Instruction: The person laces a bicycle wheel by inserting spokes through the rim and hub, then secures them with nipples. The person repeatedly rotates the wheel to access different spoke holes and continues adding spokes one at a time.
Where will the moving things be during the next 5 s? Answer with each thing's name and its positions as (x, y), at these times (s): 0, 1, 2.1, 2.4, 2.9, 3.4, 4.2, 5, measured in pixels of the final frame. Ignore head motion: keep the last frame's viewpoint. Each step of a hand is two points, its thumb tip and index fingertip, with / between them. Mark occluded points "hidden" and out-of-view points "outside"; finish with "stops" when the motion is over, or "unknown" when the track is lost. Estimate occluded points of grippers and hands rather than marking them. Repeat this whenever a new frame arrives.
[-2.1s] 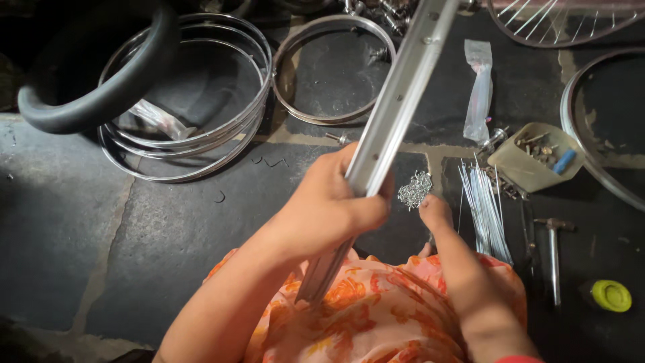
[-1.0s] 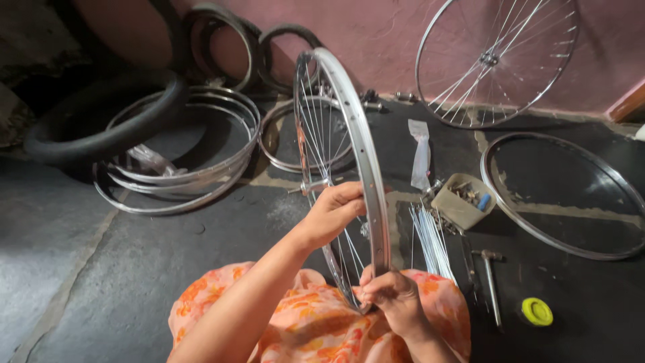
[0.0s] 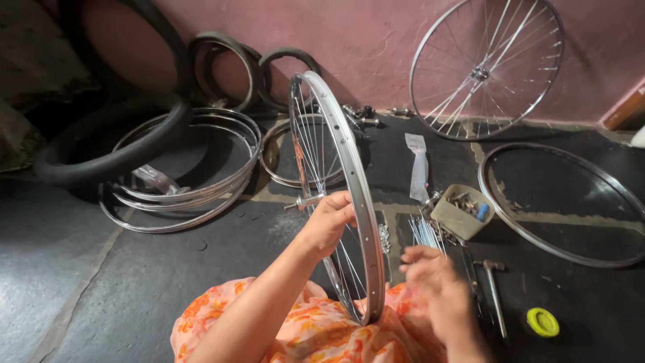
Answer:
right hand: (414, 277)/(413, 275) (361, 208)/(358, 201) (367, 210)/(364, 200) (366, 205)/(364, 198) (365, 207)/(363, 202) (366, 212)/(357, 198) (366, 309)/(390, 277) (365, 306)/(387, 281)

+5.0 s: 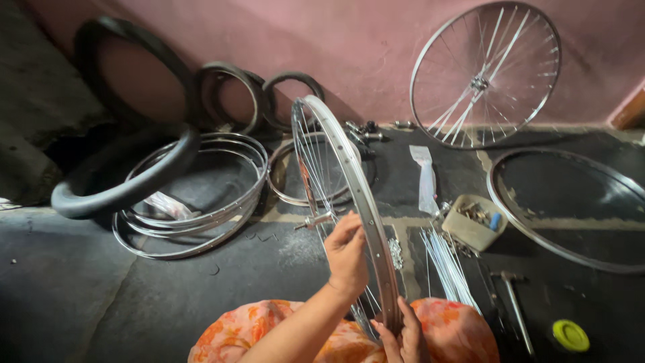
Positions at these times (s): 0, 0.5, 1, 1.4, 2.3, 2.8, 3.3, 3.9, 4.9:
partly laced silver bicycle wheel: (346, 215) (345, 216) (334, 206) (300, 195) (329, 187) (336, 190) (352, 181) (306, 184) (271, 195)
left hand: (367, 227)/(369, 224) (367, 221)/(377, 212) (372, 229)/(342, 188) (243, 220)/(260, 176) (269, 198)/(289, 167) (348, 132)/(345, 88) (381, 123)/(367, 101) (313, 98)/(308, 90) (265, 131)/(246, 102)
right hand: (381, 327)/(401, 300) (382, 329)/(401, 301) (359, 310)/(371, 276) (333, 282)/(326, 266) (302, 279)/(291, 270) (370, 296)/(363, 285) (473, 301)/(470, 290) (452, 302)/(451, 290) (314, 167)/(327, 164)

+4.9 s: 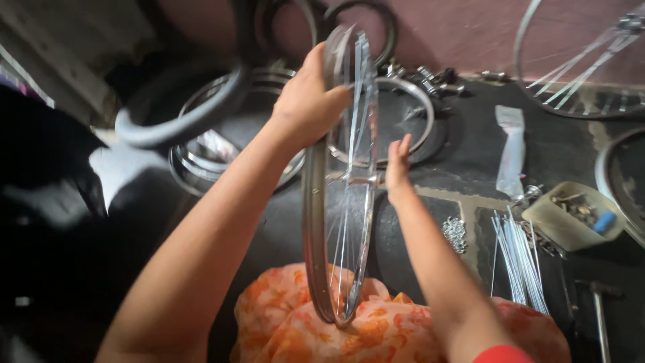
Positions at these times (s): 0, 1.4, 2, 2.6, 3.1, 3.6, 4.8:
partly laced silver bicycle wheel: (343, 178) (351, 177) (343, 171) (345, 171) (346, 170) (357, 176) (360, 163)
left hand: (347, 90)/(324, 41) (352, 91)/(340, 91) (336, 89)/(321, 74) (337, 92)/(323, 75) (325, 102)/(310, 72) (345, 116)/(327, 67) (365, 112)/(351, 45)
right hand: (391, 135)/(404, 129) (414, 175)/(410, 178) (398, 170)/(396, 173) (398, 171)/(394, 173) (400, 167)/(399, 170) (470, 161)/(460, 151) (487, 244)/(495, 247)

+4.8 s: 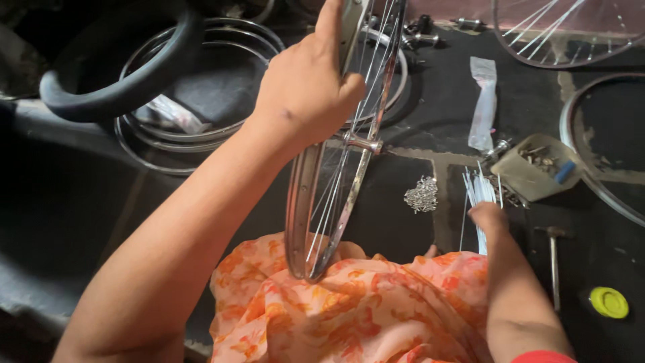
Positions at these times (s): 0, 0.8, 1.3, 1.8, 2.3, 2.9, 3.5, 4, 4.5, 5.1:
partly laced silver bicycle wheel: (345, 137) (370, 137) (373, 164) (356, 155) (353, 158) (336, 156) (369, 157) stops
thin steel spoke: hidden hidden (383, 188) (386, 196) (326, 204) (238, 216) (254, 232) (265, 242) (293, 202) (325, 158)
left hand: (349, 76)/outside (359, 82)/outside (366, 97)/(338, 33) (317, 205)/(326, 204) (227, 186)/(227, 178) (311, 201)/(311, 200) (344, 222)/(348, 215) (292, 234)/(304, 237) (254, 176)/(244, 172) (309, 152)/(297, 148)
right hand: (464, 203)/(470, 205) (459, 167)/(461, 167) (344, 190)/(343, 188) (348, 204)/(348, 203) (350, 223)/(347, 212) (344, 220)/(346, 198) (354, 210)/(355, 210) (356, 211)/(357, 213) (351, 228)/(345, 215) (354, 227)/(349, 217)

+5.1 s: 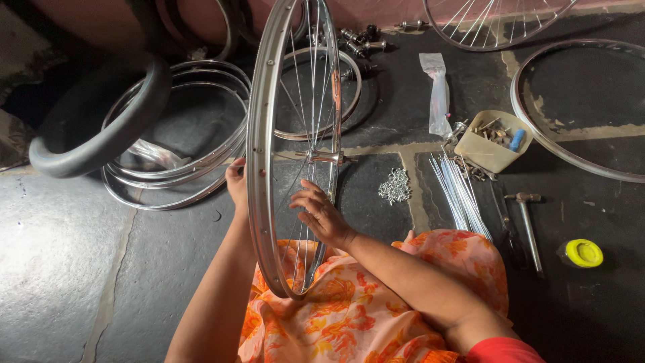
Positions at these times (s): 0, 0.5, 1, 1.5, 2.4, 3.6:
partly laced silver bicycle wheel: (296, 151) (294, 151) (291, 151) (288, 152) (284, 143) (311, 124)
thin steel spoke: (270, 161) (287, 158) (313, 158) (325, 159) (348, 161) (368, 201)
left hand: (253, 158)/(244, 157) (262, 162)/(256, 158) (297, 165)/(301, 167) (269, 181)/(220, 110) (235, 128)/(206, 49) (259, 68)/outside
right hand: (297, 216)/(294, 208) (297, 214)/(293, 208) (294, 215)/(290, 208) (292, 216)/(284, 204) (365, 173)/(365, 162) (378, 224)/(381, 221)

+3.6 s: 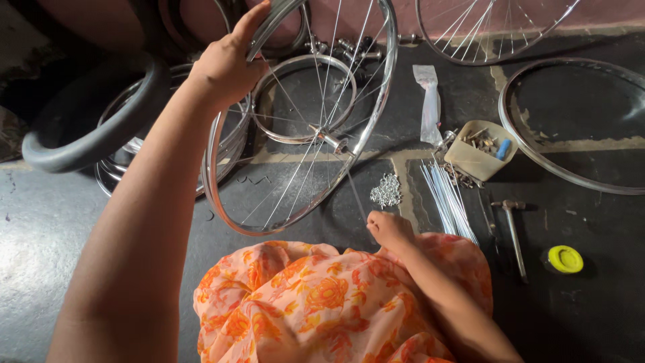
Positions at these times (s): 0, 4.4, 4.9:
thin steel spoke: (360, 202) (360, 196) (325, 190)
right hand: (369, 224)/(372, 222) (356, 192)/(349, 187) (334, 206)/(326, 194)

